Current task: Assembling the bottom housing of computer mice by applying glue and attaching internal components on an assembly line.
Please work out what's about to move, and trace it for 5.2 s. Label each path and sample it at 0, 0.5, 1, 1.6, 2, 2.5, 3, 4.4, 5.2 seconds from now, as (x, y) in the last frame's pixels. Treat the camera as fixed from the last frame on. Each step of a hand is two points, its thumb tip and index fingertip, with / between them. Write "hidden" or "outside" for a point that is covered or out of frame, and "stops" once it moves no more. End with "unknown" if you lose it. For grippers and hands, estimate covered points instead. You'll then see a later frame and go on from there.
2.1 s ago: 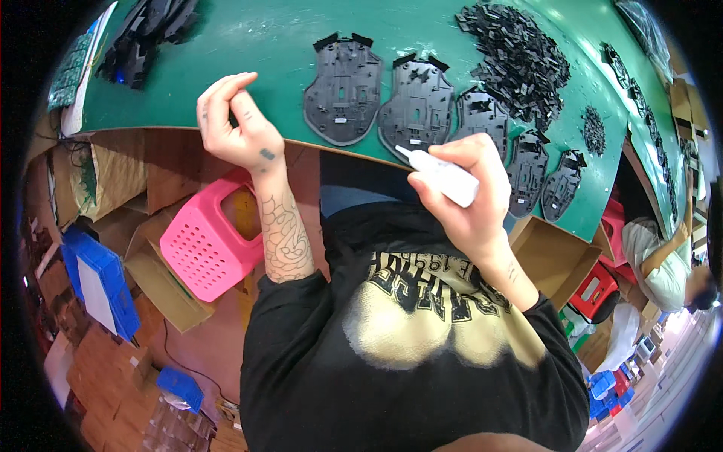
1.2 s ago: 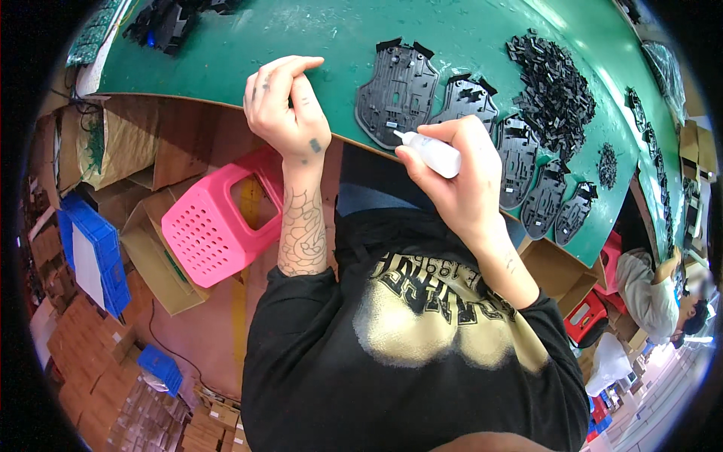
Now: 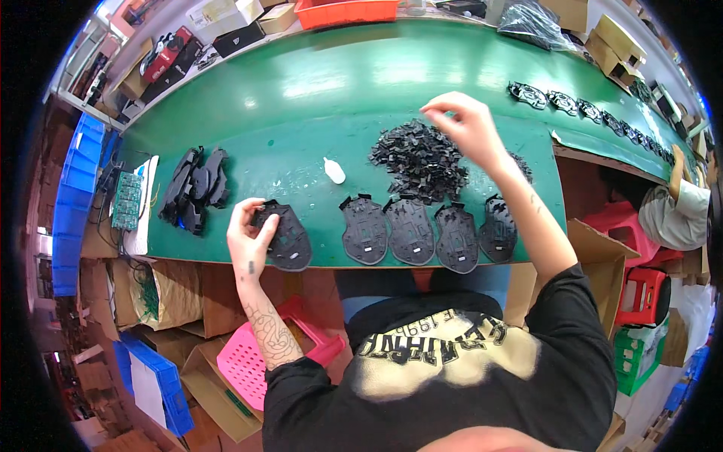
black mouse bottom housing: (285, 237) (376, 244) (398, 245) (423, 215) (413, 159) (446, 126) (502, 91) (521, 94) (537, 98)
left hand: (277, 216)/(262, 200) (355, 230)/(344, 206) (378, 230)/(364, 209) (393, 206)/(376, 183) (380, 163)/(356, 141) (414, 131)/(393, 104) (453, 88)/(454, 65) (487, 95)/(486, 81) (347, 228)/(332, 198)
right hand: (430, 115)/(426, 109) (413, 122)/(404, 118) (404, 127)/(397, 124) (424, 113)/(421, 107) (430, 97)/(422, 94) (421, 105)/(413, 88) (471, 77)/(462, 68) (570, 45)/(562, 44) (449, 140)/(448, 133)

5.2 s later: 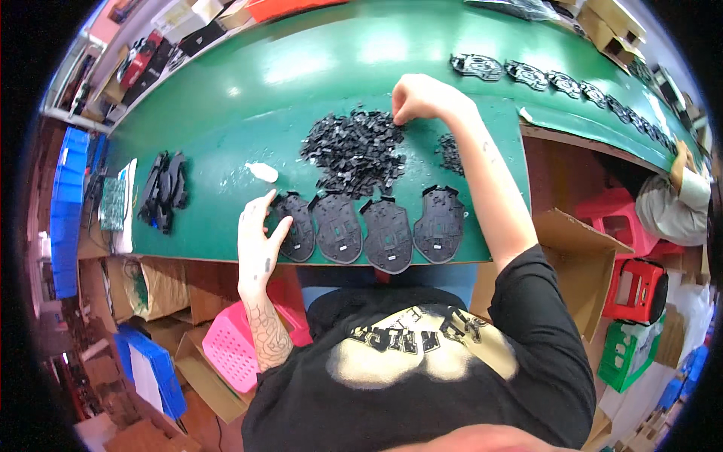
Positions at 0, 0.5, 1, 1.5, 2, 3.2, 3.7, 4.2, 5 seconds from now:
black mouse bottom housing: (294, 227) (281, 229) (331, 148) (359, 112) (429, 66) (440, 66) stops
black mouse bottom housing: (337, 227) (337, 227) (337, 227) (337, 227) (337, 227) (336, 231) (322, 213) (334, 196) (335, 153)
left hand: (288, 221)/(273, 192) (263, 218)/(254, 199) (311, 153)/(288, 146) (337, 114)/(309, 107) (420, 60)/(407, 65) (337, 214)/(327, 188) (310, 208)/(301, 186) (318, 189)/(309, 170) (329, 142)/(312, 115)
right hand: (401, 123)/(401, 115) (397, 87)/(382, 83) (340, 115)/(343, 110) (356, 95)/(345, 90) (505, 7)/(504, 9) (406, 116)/(407, 110) (419, 115)/(418, 109) (412, 126)/(410, 117) (362, 130)/(353, 116)

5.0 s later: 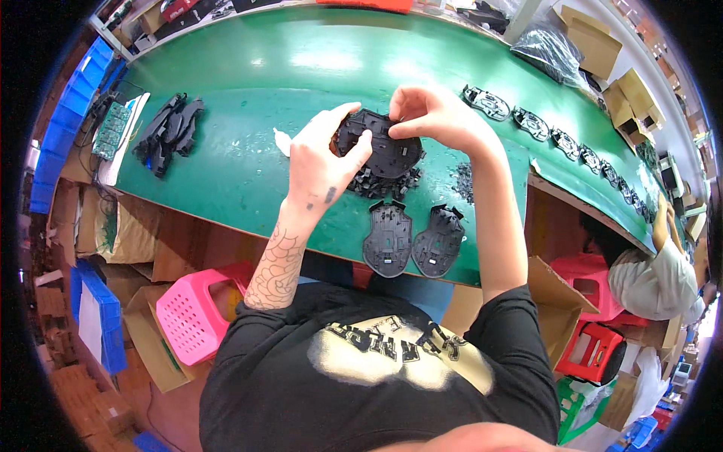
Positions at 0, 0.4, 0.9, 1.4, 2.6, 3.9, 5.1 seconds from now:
black mouse bottom housing: (381, 144) (405, 118) (426, 76) (452, 91) (496, 100) stops
black mouse bottom housing: (387, 240) (387, 240) (387, 240) (387, 240) (351, 162) (401, 67) (420, 78)
left hand: (364, 135)/(356, 105) (387, 105)/(382, 78) (414, 65)/(398, 74) (444, 85)/(423, 72) (326, 154)/(315, 144) (385, 55)/(371, 50) (452, 192)/(456, 169)
right hand: (395, 134)/(389, 119) (415, 101)/(409, 96) (429, 136)/(427, 129) (525, 90)/(526, 87) (398, 120)/(395, 117) (437, 110)/(436, 98) (529, 64)/(528, 57)

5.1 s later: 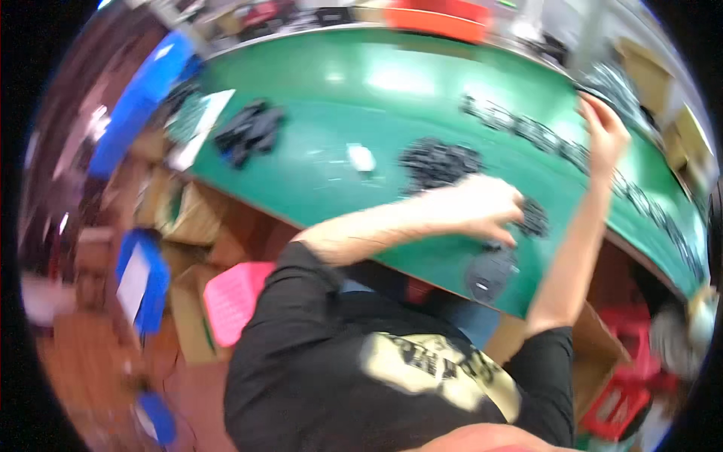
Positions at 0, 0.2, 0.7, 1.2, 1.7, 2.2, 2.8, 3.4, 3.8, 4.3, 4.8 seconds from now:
black mouse bottom housing: (490, 271) (487, 275) (464, 149) (452, 140) (469, 141) (467, 135) (475, 128) (479, 124) (466, 106) (471, 107) (459, 107)
left hand: (508, 224)/(513, 202) (501, 262)/(505, 240) (459, 132)/(439, 111) (443, 125)/(423, 106) (455, 122)/(440, 99) (449, 119)/(431, 101) (456, 115)/(443, 94) (460, 112)/(441, 95) (449, 98)/(433, 90) (468, 95)/(443, 88) (285, 136)/(268, 109)
right hand: (583, 100)/(583, 93) (572, 96)/(571, 90) (502, 127)/(498, 126) (464, 129)/(466, 122) (477, 130)/(476, 116) (471, 122)/(474, 118) (484, 114)/(478, 110) (494, 122)/(493, 118) (606, 106)/(603, 99) (664, 146)/(659, 133) (700, 182)/(695, 161)

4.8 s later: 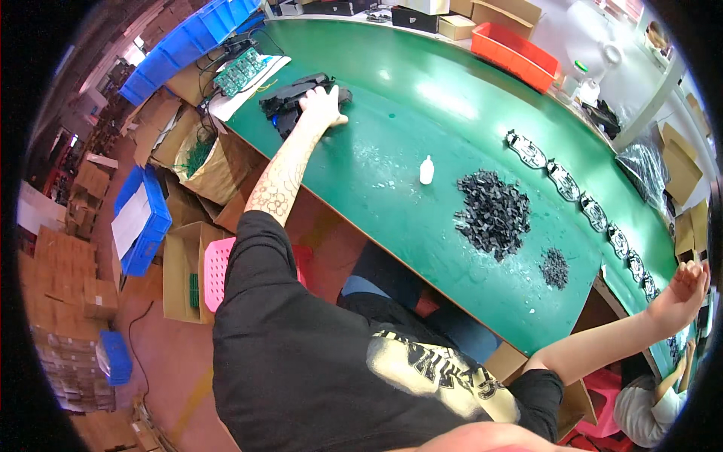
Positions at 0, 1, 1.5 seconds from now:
stack of black mouse housings: (320, 104) (381, 192) (442, 291)
black mouse bottom housing: hidden (430, 199) (512, 313)
left hand: (344, 120)/(334, 87) (366, 205)/(362, 162) (430, 296)/(429, 281)
right hand: (699, 279)/(701, 261) (463, 314)/(478, 273) (519, 303)/(537, 300)

